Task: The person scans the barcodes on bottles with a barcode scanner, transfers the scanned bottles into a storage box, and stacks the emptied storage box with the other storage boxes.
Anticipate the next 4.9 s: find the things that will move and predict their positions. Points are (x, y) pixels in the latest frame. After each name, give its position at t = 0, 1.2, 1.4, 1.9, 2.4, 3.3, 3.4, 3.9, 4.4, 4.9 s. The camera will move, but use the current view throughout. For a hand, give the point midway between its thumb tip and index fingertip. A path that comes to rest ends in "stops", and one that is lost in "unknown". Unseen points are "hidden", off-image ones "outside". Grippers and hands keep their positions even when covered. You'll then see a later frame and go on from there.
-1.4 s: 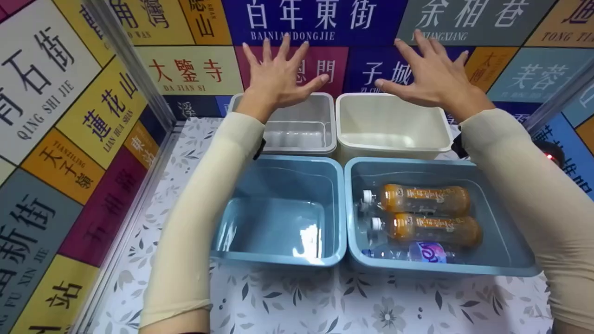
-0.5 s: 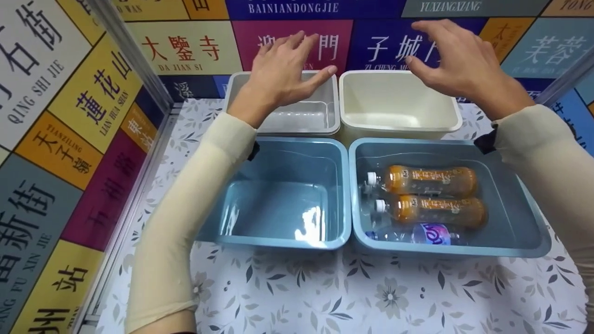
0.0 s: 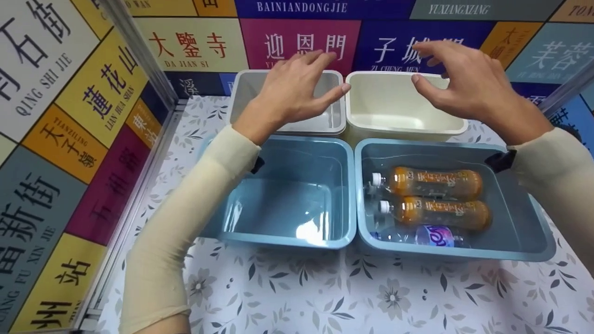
left hand: (347, 68) (359, 114) (362, 122) (368, 138) (369, 150) (377, 148) stops
right hand: (420, 60) (426, 113) (428, 120) (433, 131) (438, 143) (443, 168) (443, 168) (440, 178) stops

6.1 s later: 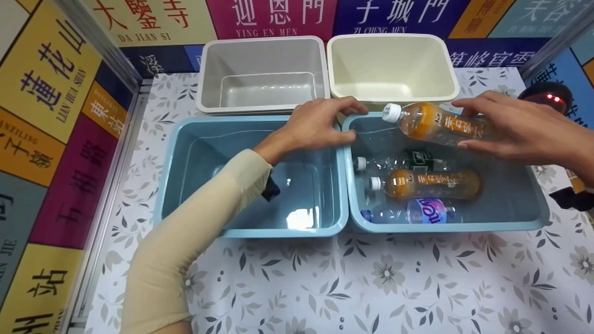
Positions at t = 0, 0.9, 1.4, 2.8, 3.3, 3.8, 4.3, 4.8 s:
orange-labeled tea bottle with white cap: (444, 126) (462, 112) (472, 106) (508, 86) (524, 83) (534, 83) (541, 92) (542, 97)
right hand: (461, 122) (477, 114) (485, 109) (525, 86) (536, 83) (547, 82) (552, 91) (553, 95)

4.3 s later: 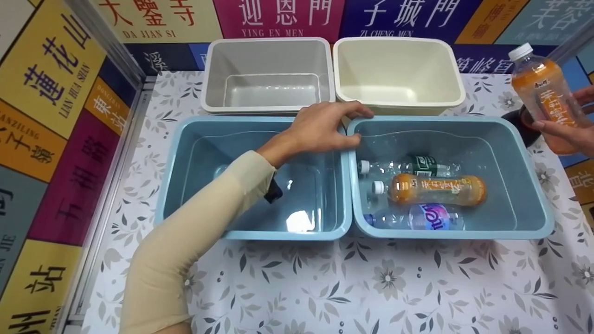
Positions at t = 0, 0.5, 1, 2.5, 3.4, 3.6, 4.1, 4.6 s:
orange-labeled tea bottle with white cap: (548, 100) (548, 106) (548, 108) (547, 105) (531, 87) (527, 83) (512, 75) (499, 67)
right hand: (559, 99) (559, 104) (562, 107) (564, 109) (555, 89) (551, 83) (539, 76) (528, 64)

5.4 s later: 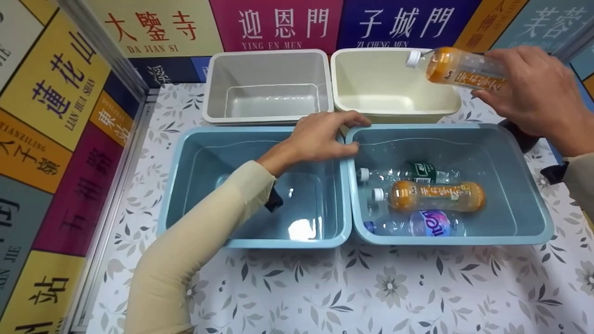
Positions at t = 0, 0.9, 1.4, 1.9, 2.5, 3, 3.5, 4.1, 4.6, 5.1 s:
orange-labeled tea bottle with white cap: (466, 70) (438, 68) (423, 64) (409, 58) (400, 63) (398, 63) (393, 66) (384, 72) (382, 102) (382, 102)
right hand: (490, 69) (456, 66) (441, 63) (431, 60) (421, 61) (417, 64) (414, 66) (405, 71) stops

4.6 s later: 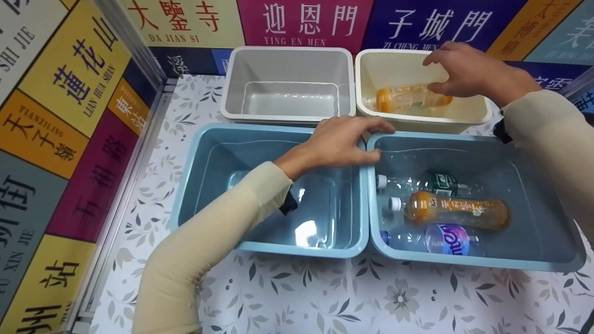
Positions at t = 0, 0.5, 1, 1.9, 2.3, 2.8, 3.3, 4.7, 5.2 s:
right hand: (432, 73) (435, 76) (437, 76) (440, 87) (435, 94) (435, 105) (439, 119) (444, 163) (447, 170)

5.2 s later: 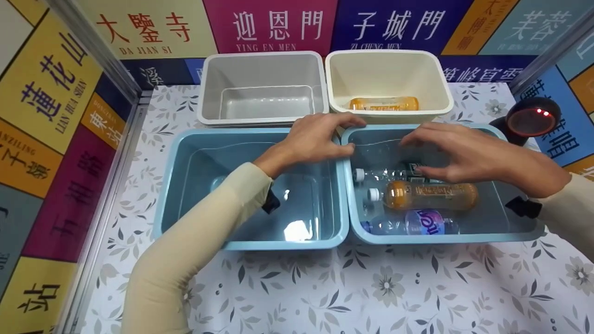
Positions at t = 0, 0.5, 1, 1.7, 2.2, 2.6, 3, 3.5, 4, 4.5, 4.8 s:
orange-labeled tea bottle with white cap: (427, 196) (427, 196) (427, 196) (427, 196) (427, 196) (427, 195) (427, 194) (432, 186) (438, 174) (449, 160) (456, 154)
right hand: (416, 157) (417, 168) (417, 179) (419, 188) (417, 192) (414, 192) (415, 193) (420, 185) (428, 172) (443, 154) (450, 146)

